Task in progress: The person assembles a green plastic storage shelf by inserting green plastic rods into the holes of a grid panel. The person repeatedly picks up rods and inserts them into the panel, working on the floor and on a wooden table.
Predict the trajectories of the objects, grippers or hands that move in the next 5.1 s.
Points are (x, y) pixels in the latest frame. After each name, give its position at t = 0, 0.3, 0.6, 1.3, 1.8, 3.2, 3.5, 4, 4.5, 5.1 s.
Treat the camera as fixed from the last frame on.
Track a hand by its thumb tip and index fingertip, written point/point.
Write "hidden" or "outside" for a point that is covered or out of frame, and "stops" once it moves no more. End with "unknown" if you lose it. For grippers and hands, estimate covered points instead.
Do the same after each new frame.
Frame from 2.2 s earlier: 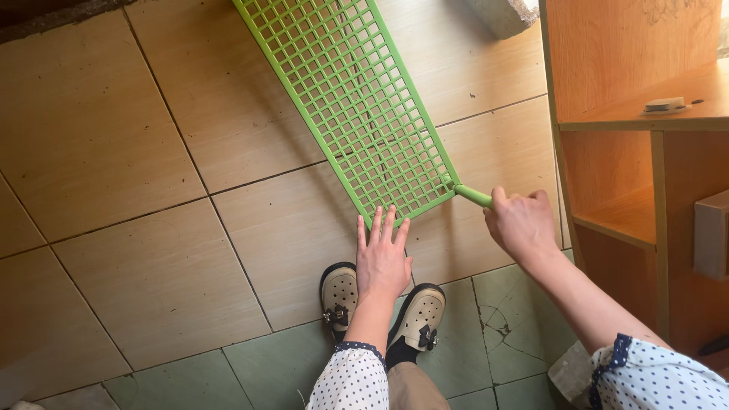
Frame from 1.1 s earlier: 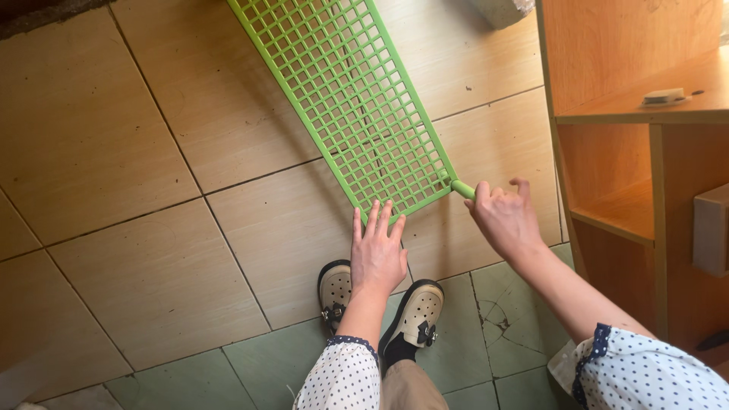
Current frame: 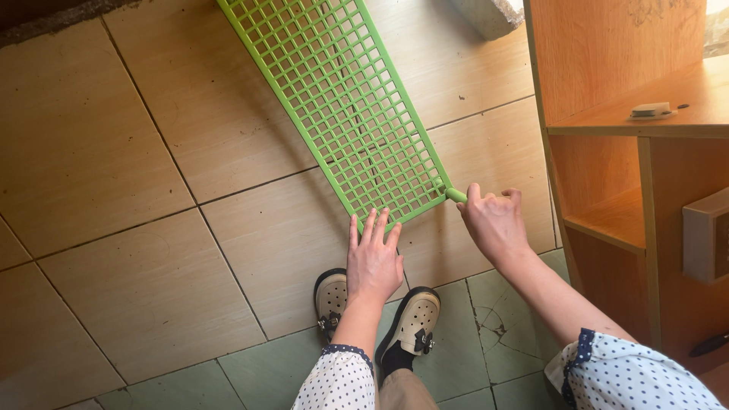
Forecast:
green plastic rod: (467, 202) (466, 202) (469, 203) (457, 185) stops
left hand: (400, 258)/(397, 222) (402, 258)/(398, 223) (403, 261)/(396, 219) (403, 225)/(390, 152) (560, 260)/(707, 74) outside outside outside outside outside
right hand: (460, 204)/(476, 203) (460, 207)/(476, 207) (462, 208)/(480, 207) (449, 192)/(467, 123) (722, 232)/outside outside outside outside outside outside

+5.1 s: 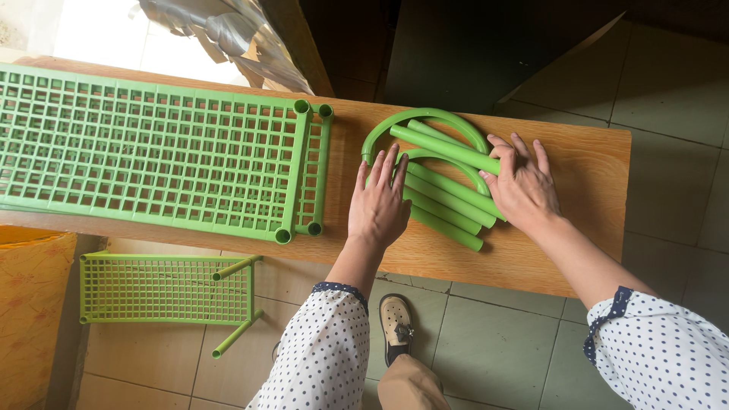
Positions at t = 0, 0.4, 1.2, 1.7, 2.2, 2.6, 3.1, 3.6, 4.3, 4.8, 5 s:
green plastic rod: (447, 149) (421, 147) (220, 243) (136, 328) (120, 336) (153, 310) (200, 300) (228, 297) (196, 303) (115, 297) (100, 289)
left hand: (408, 200)/(402, 153) (390, 181)/(377, 130) (224, 245)/(200, 219) (154, 323)/(118, 311) (130, 380)/(81, 368) (157, 369)/(113, 361) (193, 339)/(154, 329) (197, 336)/(160, 325) (188, 335)/(146, 327) (133, 330)/(77, 326) (128, 330)/(73, 322)
right hand: (486, 173)/(499, 154) (460, 173)/(472, 153) (240, 259)/(217, 240) (133, 339)/(114, 331) (111, 349)/(97, 344) (147, 318)/(135, 313) (199, 296)/(196, 282) (228, 294)/(231, 278) (194, 308)/(188, 297) (108, 305)/(95, 301) (91, 295)/(76, 293)

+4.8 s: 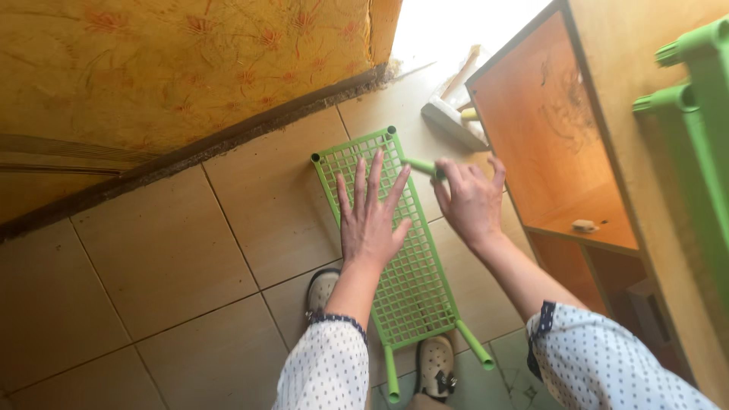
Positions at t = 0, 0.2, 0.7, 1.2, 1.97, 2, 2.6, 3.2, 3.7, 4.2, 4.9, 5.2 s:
green plastic rod: (424, 167) (420, 140) (432, 160) (429, 154) (425, 137) (425, 138) (427, 139) (424, 139) (417, 140) (419, 139) (415, 142) (419, 145)
left hand: (411, 223)/(407, 165) (404, 214)/(405, 154) (398, 199)/(400, 136) (400, 199)/(402, 138) (397, 199)/(400, 141) (396, 199)/(399, 141) (398, 197)/(401, 140) (396, 197)/(400, 141) stops
right hand: (435, 181)/(439, 166) (440, 153)/(440, 136) (445, 173)/(448, 159) (443, 173)/(443, 161) (432, 140)/(437, 128) (434, 141)/(430, 124) (436, 142)/(443, 136) (430, 144)/(436, 138) (422, 154)/(424, 143) (425, 143)/(428, 134) (418, 147)/(422, 141) (423, 153)/(429, 145)

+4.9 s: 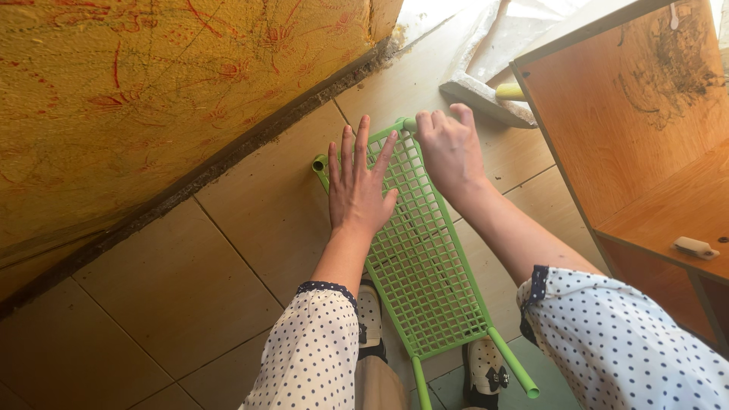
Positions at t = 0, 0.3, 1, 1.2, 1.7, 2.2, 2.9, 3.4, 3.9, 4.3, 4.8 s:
green plastic rod: (416, 126) (420, 129) (414, 149) stops
left hand: (394, 193)/(394, 130) (394, 192)/(394, 130) (391, 191)/(389, 125) (395, 193)/(395, 124) (466, 169)/(479, 41) unknown
right hand: (420, 131)/(424, 124) (425, 137)/(432, 128) (453, 162)/(444, 104) (455, 170)/(435, 110) (487, 150)/(519, 57) unknown

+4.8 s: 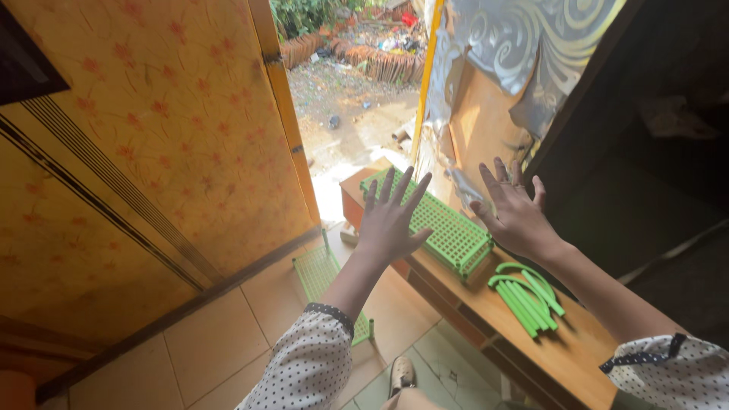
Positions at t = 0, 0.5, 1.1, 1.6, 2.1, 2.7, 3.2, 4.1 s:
green plastic rod: (543, 293) (543, 293) (543, 293) (543, 293) (543, 293) (525, 281) (528, 278) (422, 265)
left hand: (429, 233)/(429, 173) (473, 289)/(484, 236) (509, 306)/(519, 265) (506, 311)/(512, 280) (501, 320)/(507, 294) (494, 324)/(499, 298) (490, 325)/(495, 299) (408, 296)/(407, 267)
right hand: (475, 204)/(486, 166) (506, 278)/(514, 244) (569, 297)/(578, 276) (537, 316)/(542, 299) (518, 322)/(519, 307) (513, 322)/(516, 305) (518, 318)/(521, 303) (429, 285)/(427, 273)

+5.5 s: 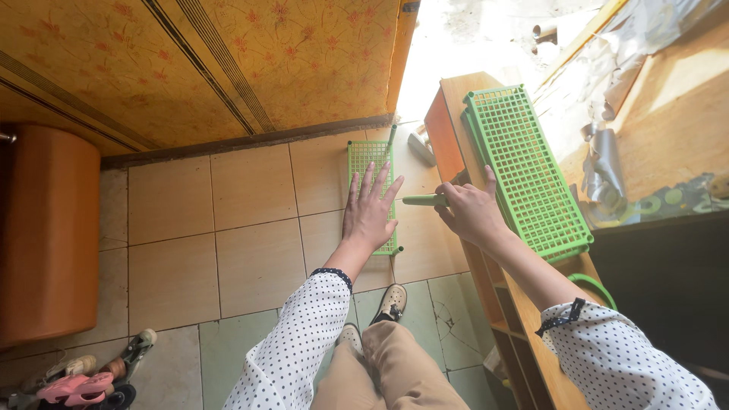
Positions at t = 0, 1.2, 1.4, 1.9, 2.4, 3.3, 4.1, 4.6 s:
green plastic rod: (425, 200) (361, 142) (352, 144) (348, 149) (350, 152) stops
left hand: (395, 223)/(401, 175) (317, 165)/(322, 118) (305, 161)/(311, 115) (304, 164)/(311, 124) (312, 162)/(321, 126) (335, 169)/(336, 140) stops
right hand: (440, 206)/(441, 196) (370, 144)/(372, 136) (359, 147)/(362, 139) (354, 152)/(356, 145) (355, 155)/(358, 149) (360, 155)/(359, 150) (353, 159)/(354, 152) (360, 160)/(362, 158)

